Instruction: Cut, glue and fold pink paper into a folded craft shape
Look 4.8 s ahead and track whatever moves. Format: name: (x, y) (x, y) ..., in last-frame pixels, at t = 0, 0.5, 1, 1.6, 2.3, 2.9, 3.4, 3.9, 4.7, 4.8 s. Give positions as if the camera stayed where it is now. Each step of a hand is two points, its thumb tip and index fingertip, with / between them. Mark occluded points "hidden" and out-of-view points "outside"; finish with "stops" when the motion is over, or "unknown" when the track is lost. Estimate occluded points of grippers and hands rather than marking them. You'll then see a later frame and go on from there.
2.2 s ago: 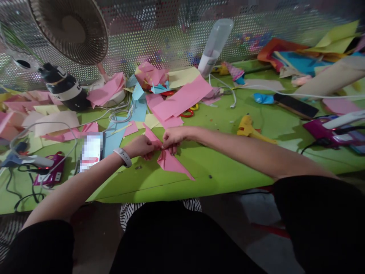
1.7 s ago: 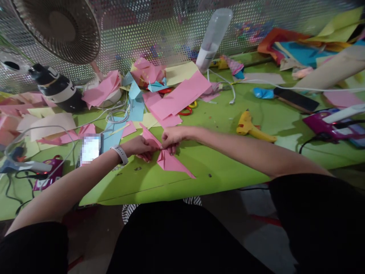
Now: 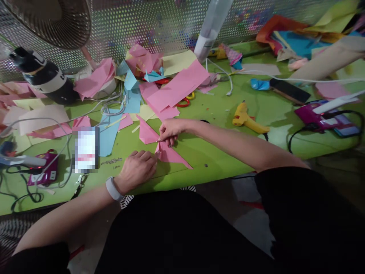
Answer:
left hand: (156, 163)/(159, 156) (156, 164)/(155, 151) (159, 168)/(159, 154) (149, 139)/(147, 141) (149, 138)/(149, 141) (150, 140)/(147, 146) (147, 144)/(144, 143) (148, 142)/(147, 146) (147, 143)/(143, 142) (147, 144)/(143, 141)

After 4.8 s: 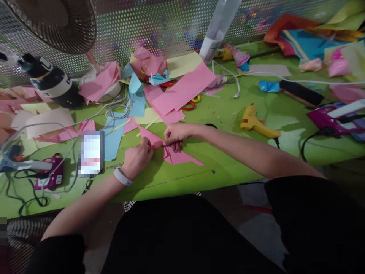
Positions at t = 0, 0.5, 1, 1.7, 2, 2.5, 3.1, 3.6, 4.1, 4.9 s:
folded pink paper craft: (165, 148) (165, 148) (164, 147) (162, 146) (162, 143) (157, 140) (152, 146) (149, 125) (142, 128) (146, 137)
left hand: (152, 147)/(148, 144) (151, 151)/(161, 145) (143, 157)/(155, 150) (129, 155)/(135, 150) (134, 143)/(135, 132) (155, 136)/(158, 134) (156, 144)/(158, 144) (137, 131)/(147, 128) (137, 128)/(140, 125) (147, 131)/(151, 135)
right hand: (161, 147)/(168, 147) (160, 148)/(168, 147) (162, 148)/(168, 146) (158, 143)/(164, 138) (161, 140)/(163, 143) (159, 136)/(159, 137) (154, 134)/(160, 135) (168, 118)/(168, 118) (155, 137)/(152, 137) (160, 150)/(151, 151)

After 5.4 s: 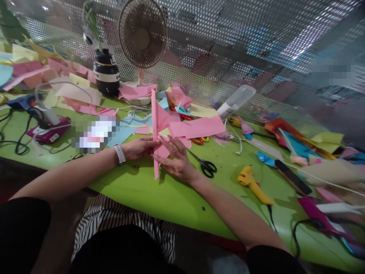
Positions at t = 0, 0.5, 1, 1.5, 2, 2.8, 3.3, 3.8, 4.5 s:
right hand: (160, 161)/(150, 158) (162, 159)/(154, 158) (163, 153)/(162, 157) (163, 156)/(158, 157) (163, 151)/(165, 156) (162, 152)/(162, 154) (165, 147)/(167, 154) stops

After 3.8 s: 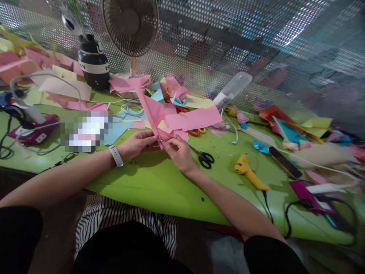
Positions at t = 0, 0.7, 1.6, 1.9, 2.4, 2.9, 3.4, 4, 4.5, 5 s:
left hand: (161, 138)/(164, 138) (161, 138)/(162, 139) (161, 138)/(162, 140) (160, 136)/(162, 137) (161, 134)/(162, 135) (161, 134)/(161, 135) (160, 134)/(161, 136) (167, 149)/(163, 155) (166, 149)/(160, 155) (164, 147)/(159, 153)
right hand: (162, 143)/(164, 150) (161, 143)/(163, 149) (161, 143)/(163, 149) (163, 141)/(164, 144) (159, 140)/(160, 147) (161, 139)/(158, 149) (167, 139)/(170, 148) (165, 141)/(165, 149) (164, 149)/(164, 149) (169, 146)/(168, 150)

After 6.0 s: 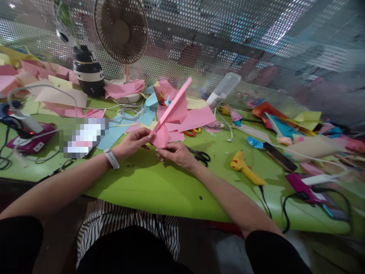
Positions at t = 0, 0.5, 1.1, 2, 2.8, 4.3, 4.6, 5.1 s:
folded pink paper craft: (165, 126) (164, 155) (159, 138) (145, 136) (148, 136) stops
left hand: (156, 137)/(155, 139) (152, 137)/(145, 142) (152, 129)/(159, 138) (153, 131)/(153, 133) (155, 136)/(156, 138) (158, 141)/(158, 140) (157, 142)/(157, 140) (159, 141)/(160, 141)
right hand: (158, 153)/(157, 154) (182, 126)/(175, 142) (162, 140)/(162, 146) (160, 152)/(156, 143) (159, 156)/(151, 155) (157, 146)/(164, 151) stops

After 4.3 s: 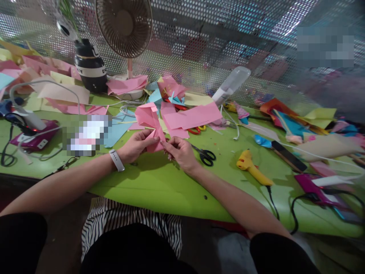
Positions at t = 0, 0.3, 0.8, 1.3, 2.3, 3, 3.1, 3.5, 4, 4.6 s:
folded pink paper craft: (152, 132) (152, 132) (152, 132) (152, 132) (151, 129) (152, 128) (151, 128) (153, 128) (157, 125) (159, 118)
left hand: (163, 139)/(162, 138) (161, 140)/(161, 138) (163, 139)/(164, 139) (163, 140)/(165, 139) (161, 137)/(163, 137) (167, 146)/(161, 145) (166, 149)/(161, 147) (165, 150)/(162, 144) (164, 149)/(164, 141) (165, 142)/(164, 141)
right hand: (161, 144)/(168, 149) (161, 144)/(168, 149) (161, 144)/(166, 149) (162, 145)/(167, 149) (162, 140)/(162, 150) (163, 141)/(166, 150) (163, 141)/(167, 150) (164, 140)/(168, 150) (169, 136)/(172, 146) (171, 139)/(174, 149)

